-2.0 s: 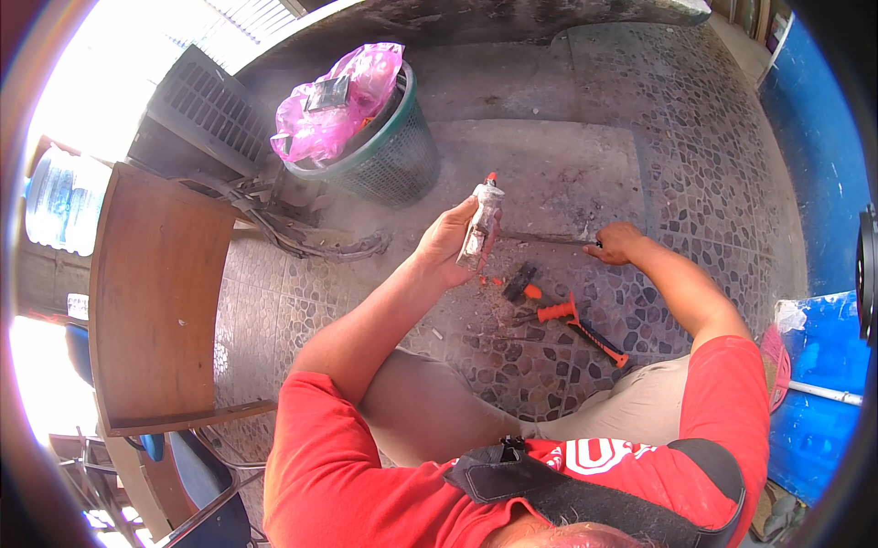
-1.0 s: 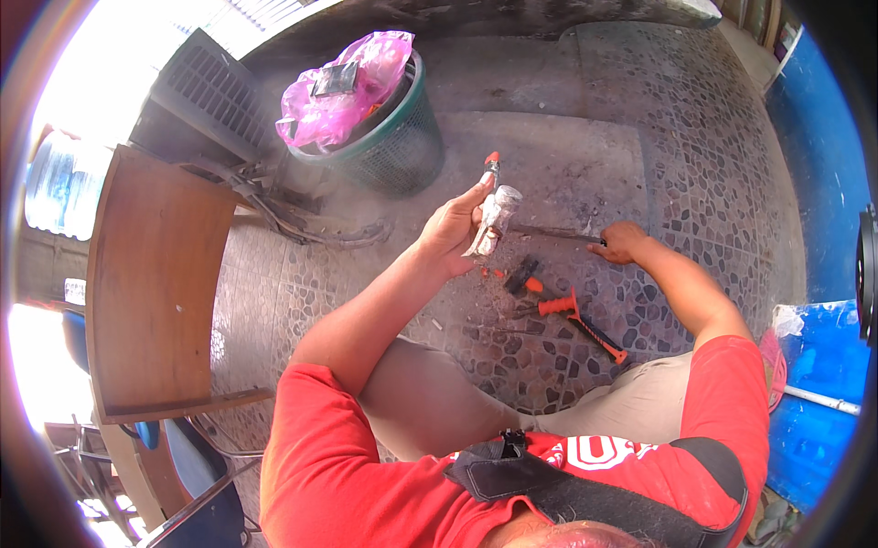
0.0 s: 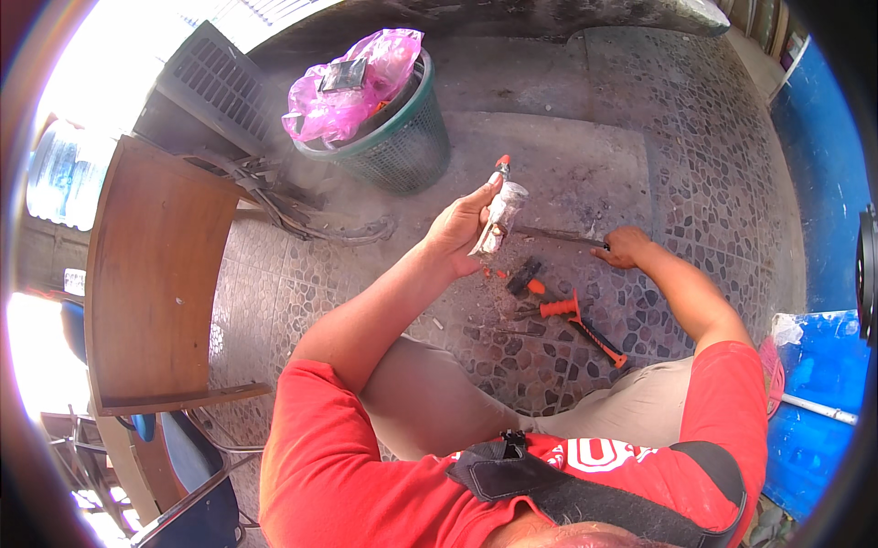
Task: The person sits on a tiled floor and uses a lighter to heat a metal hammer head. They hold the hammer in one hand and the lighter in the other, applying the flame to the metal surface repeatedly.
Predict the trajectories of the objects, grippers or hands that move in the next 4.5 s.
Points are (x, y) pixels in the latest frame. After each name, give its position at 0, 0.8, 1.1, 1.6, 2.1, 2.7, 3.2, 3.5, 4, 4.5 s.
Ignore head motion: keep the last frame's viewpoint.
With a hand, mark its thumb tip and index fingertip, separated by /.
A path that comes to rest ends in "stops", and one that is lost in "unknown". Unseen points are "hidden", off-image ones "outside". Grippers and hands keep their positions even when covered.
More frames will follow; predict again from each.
claw hammer with orange-tipped handle: (498, 207) (500, 205) (500, 204) (499, 204) (500, 204) (505, 211) (507, 210) (495, 210) (496, 219) (498, 238)
yellow lighter: (606, 247) hidden hidden (604, 244) (604, 244) (609, 247) (588, 209) (578, 191) (571, 202) (571, 226)
left hand: (488, 178)/(512, 192) (493, 176)/(510, 186) (490, 179)/(512, 191) (494, 178)/(513, 191) (495, 179)/(510, 192) (501, 173)/(519, 190) (493, 183)/(505, 186) (500, 190)/(515, 193) (520, 210)/(526, 216) (516, 208)/(543, 210)

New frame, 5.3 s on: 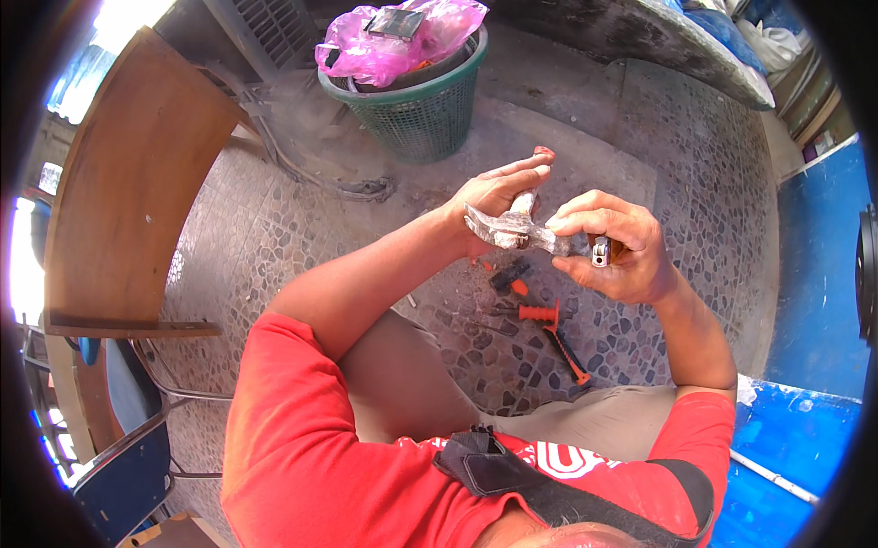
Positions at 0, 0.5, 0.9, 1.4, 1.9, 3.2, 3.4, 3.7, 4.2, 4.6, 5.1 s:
claw hammer with orange-tipped handle: (521, 212) (518, 207) (535, 193) (546, 188) (558, 207) (550, 202) (548, 201) (544, 196) (548, 189) stops
yellow lighter: (602, 251) (604, 238) (624, 199) (637, 189) (648, 183) (637, 185) (633, 188) (630, 193) (612, 197) stops
left hand: (542, 169)/(553, 161) (532, 158)/(539, 150) (531, 191)/(550, 193) (532, 198)/(558, 205) (562, 243)/(569, 205) (559, 234)/(558, 219) (560, 232)/(554, 222) (556, 232)/(553, 223) (546, 213)/(553, 192) (544, 213)/(548, 195) (543, 212)/(545, 187)
right hand: (563, 266)/(563, 234) (563, 248)/(563, 212) (581, 200)/(579, 174) (602, 181)/(590, 162) (624, 178)/(600, 163) (647, 169)/(626, 162) (641, 175)/(621, 169) (638, 175)/(613, 181) (614, 169)/(604, 205) (615, 174)/(598, 207) (615, 180)/(593, 211)

